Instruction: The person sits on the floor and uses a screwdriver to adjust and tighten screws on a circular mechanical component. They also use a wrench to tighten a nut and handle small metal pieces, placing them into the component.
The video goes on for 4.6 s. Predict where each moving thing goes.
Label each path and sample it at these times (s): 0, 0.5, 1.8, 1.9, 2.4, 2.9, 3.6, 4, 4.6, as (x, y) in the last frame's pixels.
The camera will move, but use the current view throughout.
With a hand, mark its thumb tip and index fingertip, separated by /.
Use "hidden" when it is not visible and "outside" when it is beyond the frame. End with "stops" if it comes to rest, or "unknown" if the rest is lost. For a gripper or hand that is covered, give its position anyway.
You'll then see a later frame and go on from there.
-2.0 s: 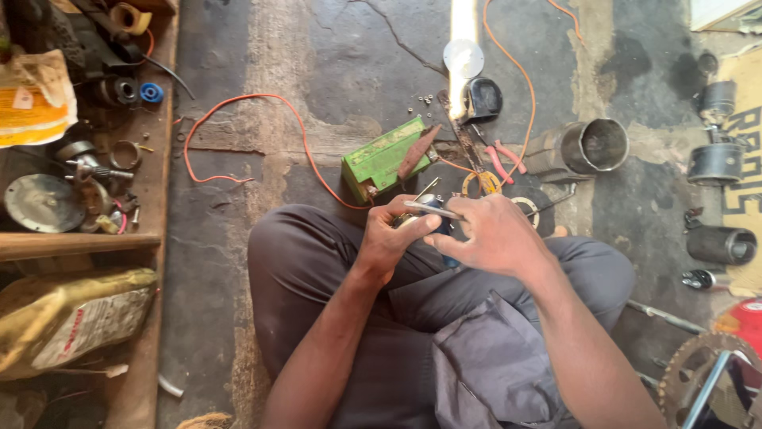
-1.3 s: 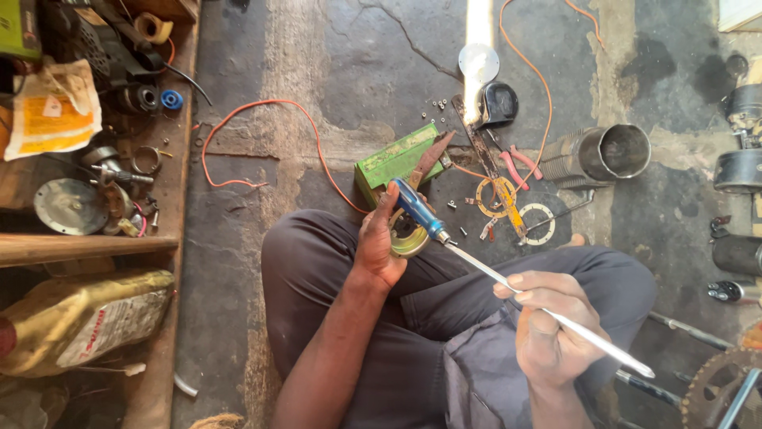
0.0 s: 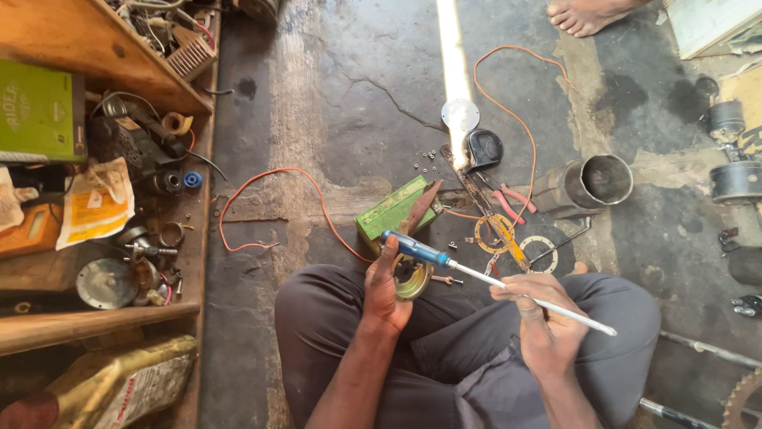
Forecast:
round brass horn housing: (410, 274) (427, 282) (421, 274) (416, 273) (389, 260) (389, 262) (385, 258) (385, 260) (416, 269)
blue-handled screwdriver: (476, 274) (483, 275) (643, 263) (675, 242) (538, 275) (474, 290) (492, 284) stops
left hand: (390, 242)/(405, 241) (419, 253)/(433, 256) (382, 245)/(425, 245) (374, 245)/(421, 238) (340, 243)/(385, 227) (345, 246)/(387, 231) (345, 241)/(380, 228) (346, 241)/(383, 229) (381, 244)/(420, 239)
right hand: (520, 292)/(511, 284) (495, 280)/(488, 273) (654, 269)/(623, 243) (669, 241)/(641, 228) (481, 291)/(492, 284) (481, 290)/(487, 279) (443, 393)/(435, 386) (469, 381)/(465, 376) (490, 209)/(492, 202)

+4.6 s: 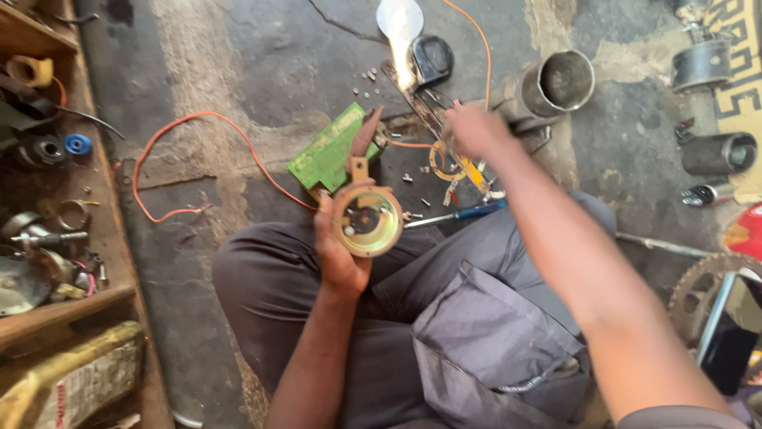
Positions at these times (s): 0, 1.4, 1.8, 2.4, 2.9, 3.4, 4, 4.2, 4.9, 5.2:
round brass horn housing: (367, 220) (363, 217) (357, 214) (363, 213) (362, 213) (365, 213) (365, 215) (365, 215) (337, 211) (325, 210)
short dark metal contact plate: hidden hidden (469, 84) (403, 156) (376, 202) (378, 203) (377, 206) (378, 204) hidden hidden
left hand: (322, 198)/(368, 184) (318, 197)/(362, 182) (312, 194)/(352, 180) (321, 195)/(354, 183) (323, 196)/(351, 182) (331, 195)/(357, 183) (331, 198)/(360, 184) (331, 199)/(360, 183) (289, 203)/(325, 182) (271, 205)/(310, 180)
right hand: (450, 133)/(451, 124) (453, 153)/(454, 151) (470, 87)/(456, 89) (402, 165)/(401, 151) (389, 200)/(375, 190) (383, 213)/(377, 197) (385, 211)/(379, 201) (383, 211)/(379, 202) (453, 113)/(453, 104) (443, 137)/(448, 135)

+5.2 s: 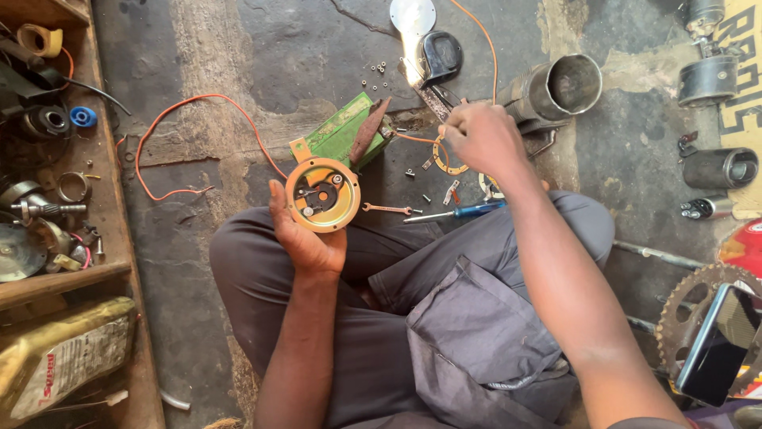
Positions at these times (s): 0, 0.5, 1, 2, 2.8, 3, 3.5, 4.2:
round brass horn housing: (323, 194) (337, 198) (346, 203) (363, 204) (364, 205) stops
short dark metal contact plate: hidden hidden hidden (391, 154) (396, 170) (392, 170) (385, 174) (362, 196)
left hand: (269, 186)/(309, 164) (275, 184)/(315, 166) (282, 184)/(338, 171) (304, 183)/(365, 174) (309, 181)/(365, 175) (312, 180)/(365, 174) stops
right hand: (444, 130)/(449, 129) (426, 162)/(422, 158) (423, 162)/(424, 162) (409, 159)/(398, 147) (398, 169)/(388, 142) (396, 165)/(391, 134) (395, 175)/(386, 149) (380, 197)/(374, 186)

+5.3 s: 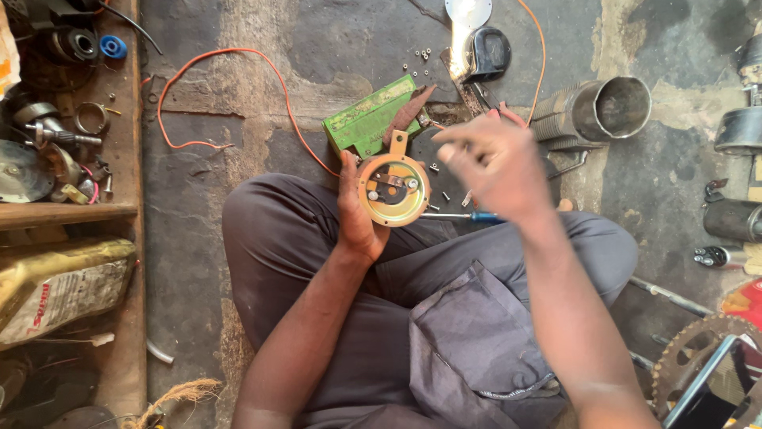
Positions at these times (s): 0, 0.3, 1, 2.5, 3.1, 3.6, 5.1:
round brass horn housing: (393, 189) (386, 187) (375, 184) (381, 188) stops
short dark metal contact plate: (393, 180) (386, 177) (374, 173) (380, 178) (380, 176) hidden hidden
reddish-brown insulating strip: (477, 202) (477, 202) hidden hidden (417, 159) (382, 169) (367, 186)
left hand: (341, 155)/(403, 160) (328, 155)/(393, 152) (317, 153)/(375, 143) (327, 156)/(383, 148) (324, 152)/(387, 141) (324, 151)/(378, 145) (329, 154)/(373, 138)
right hand: (446, 153)/(442, 137) (511, 125)/(509, 119) (476, 201)/(484, 201) (500, 162)/(511, 153) (428, 152)/(424, 134) (396, 176)/(401, 153) (377, 193)/(377, 169)

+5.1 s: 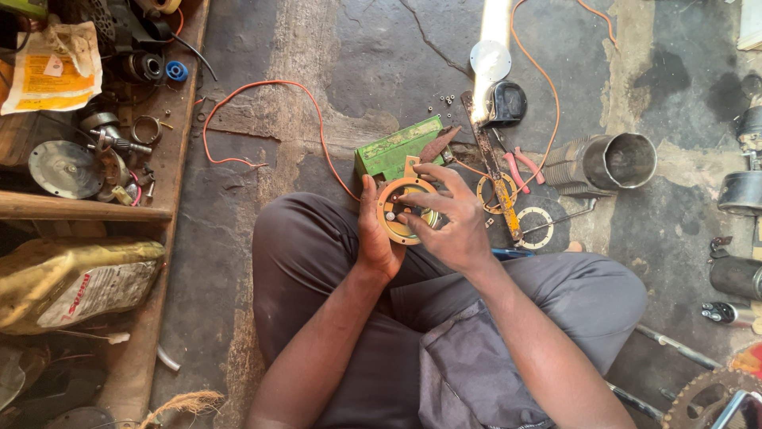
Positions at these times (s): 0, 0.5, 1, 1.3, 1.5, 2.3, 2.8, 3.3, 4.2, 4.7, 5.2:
silver metal strip: hidden hidden hidden hidden hidden (455, 197) (522, 164) (523, 161) (487, 149) (469, 144) (509, 125)
left hand: (362, 181)/(402, 170) (360, 178)/(405, 173) (353, 178)/(409, 176) (352, 178)/(410, 175) (347, 177)/(407, 175) (357, 176)/(410, 175) (358, 174)/(411, 173) (356, 172)/(409, 171) (358, 172)/(412, 172) (360, 176)/(410, 173) (368, 176)/(415, 177)
right hand: (404, 219)/(406, 196) (404, 218)/(406, 195) (475, 222)/(483, 209) (487, 216)/(486, 211) (486, 214)/(484, 211) (460, 203)/(467, 202) (551, 182)/(527, 198) (509, 155)/(510, 181) (467, 148)/(470, 139) (466, 152)/(472, 133) (506, 142)/(499, 129)

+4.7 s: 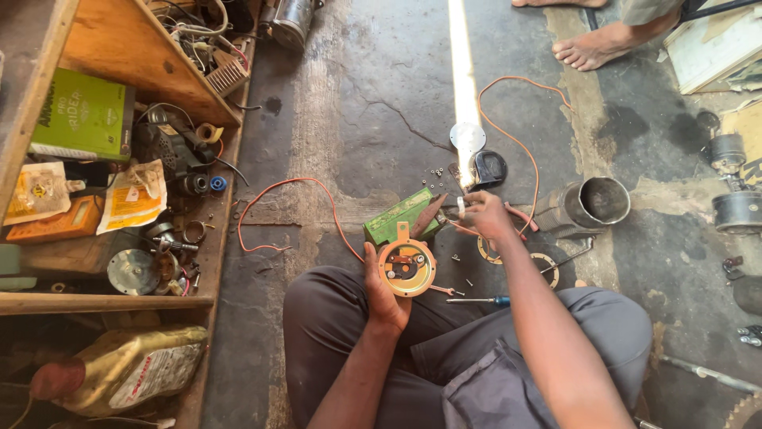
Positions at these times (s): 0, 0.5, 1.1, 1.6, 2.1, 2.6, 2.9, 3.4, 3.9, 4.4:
round brass horn housing: (406, 267) (410, 268) (414, 269) (416, 270) (415, 268) (412, 268) (414, 269) (419, 272) stops
silver metal strip: (461, 207) (480, 189) (458, 229) (459, 232) (450, 240) (438, 247) (430, 251) (418, 259) (416, 262) (422, 262)
left hand: (364, 246)/(407, 239) (371, 245)/(411, 241) (377, 246)/(411, 243) (377, 246)/(411, 243) (376, 244)/(413, 243) (375, 244)/(419, 246) (376, 244)/(420, 246) (384, 247)/(413, 247) (392, 248)/(417, 248) (419, 260)/(422, 248)
right hand: (460, 215)/(463, 198) (482, 202)/(476, 193) (455, 242)/(452, 217) (458, 234)/(452, 223) (451, 244)/(445, 232) (438, 252)/(436, 239) (437, 257)/(436, 244) (422, 264)/(423, 253) (420, 267)/(420, 255) (427, 272)/(428, 246)

